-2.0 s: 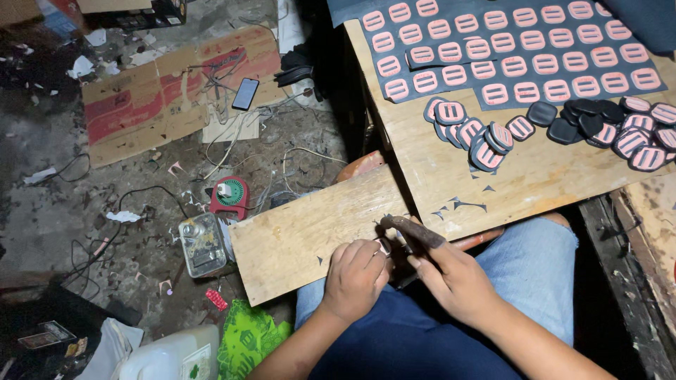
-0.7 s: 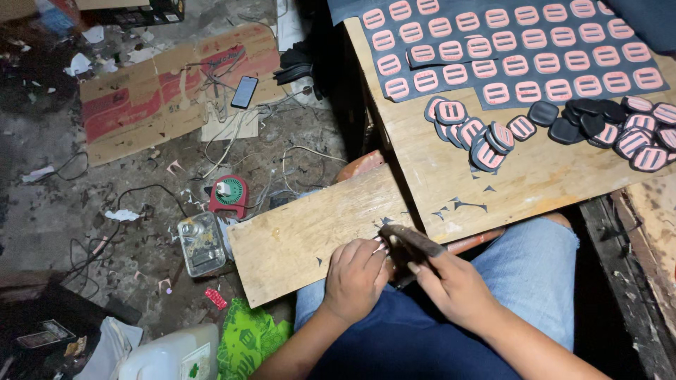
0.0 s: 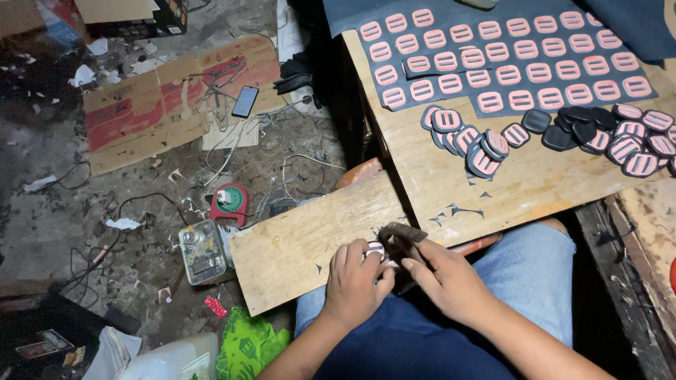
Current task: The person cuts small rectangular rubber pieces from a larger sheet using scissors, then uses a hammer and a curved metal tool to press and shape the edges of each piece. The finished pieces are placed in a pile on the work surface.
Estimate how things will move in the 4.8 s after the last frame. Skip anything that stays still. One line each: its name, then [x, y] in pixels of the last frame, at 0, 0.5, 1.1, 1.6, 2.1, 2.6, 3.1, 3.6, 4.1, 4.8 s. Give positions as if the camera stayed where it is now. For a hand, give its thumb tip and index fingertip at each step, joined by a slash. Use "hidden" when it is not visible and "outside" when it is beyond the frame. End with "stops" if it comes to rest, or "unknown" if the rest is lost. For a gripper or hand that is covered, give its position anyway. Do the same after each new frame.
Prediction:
hammer with wooden handle: [405, 239] [405, 242] [387, 248] [461, 259] [476, 250] [469, 260] [481, 255] [484, 264] [479, 258] [494, 263]
black rubber piece with pink buckle: [375, 251] [377, 249] [372, 249] [372, 228] [392, 227] [391, 232] [396, 237] [404, 254] [396, 232] [405, 251]
left hand: [385, 271]/[379, 261] [383, 270]/[380, 258] [382, 276]/[377, 272] [373, 234]/[373, 224] [391, 229]/[395, 231] [398, 236]/[400, 223] [400, 239]/[408, 239] [417, 259]/[417, 261] [402, 231]/[406, 233] [416, 253]/[419, 250]
right hand: [408, 265]/[409, 254] [410, 269]/[411, 255] [393, 271]/[387, 247] [455, 233]/[439, 231] [472, 221]/[452, 219] [459, 234]/[445, 237] [470, 231]/[452, 232] [469, 242]/[451, 244] [473, 232]/[452, 231] [472, 238]/[453, 239]

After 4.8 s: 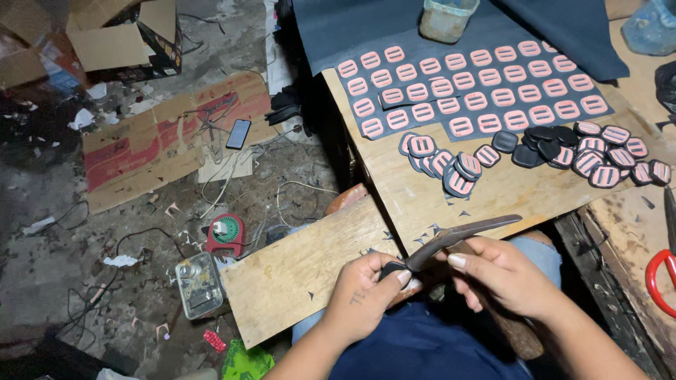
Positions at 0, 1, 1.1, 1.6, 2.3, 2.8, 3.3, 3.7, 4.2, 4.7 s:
hammer with wooden handle: [477, 280] [454, 244] [454, 244] [454, 244] [454, 244] [452, 244] [452, 232] [424, 173] [366, 134] [372, 134]
black rubber piece with pink buckle: [394, 273] [418, 255] [450, 219] hidden hidden hidden hidden hidden hidden hidden
black rubber piece with pink buckle: [469, 165] [469, 165] [469, 165] [464, 163] [467, 173] [375, 209] [368, 175] stops
left hand: [404, 274]/[408, 271] [406, 263]/[409, 254] [407, 263]/[406, 243] [398, 262]/[402, 256] [401, 250]/[410, 246] [370, 207]/[372, 204] [368, 174]/[367, 171] [372, 169]/[370, 167] stops
right hand: [457, 256]/[440, 258] [433, 254]/[426, 238] [462, 221]/[458, 209] [457, 182]/[469, 163] [479, 172]/[479, 165] [471, 276]/[473, 230] [453, 253]/[478, 212] [412, 207]/[419, 192] [384, 169]/[397, 152] [388, 169]/[397, 155]

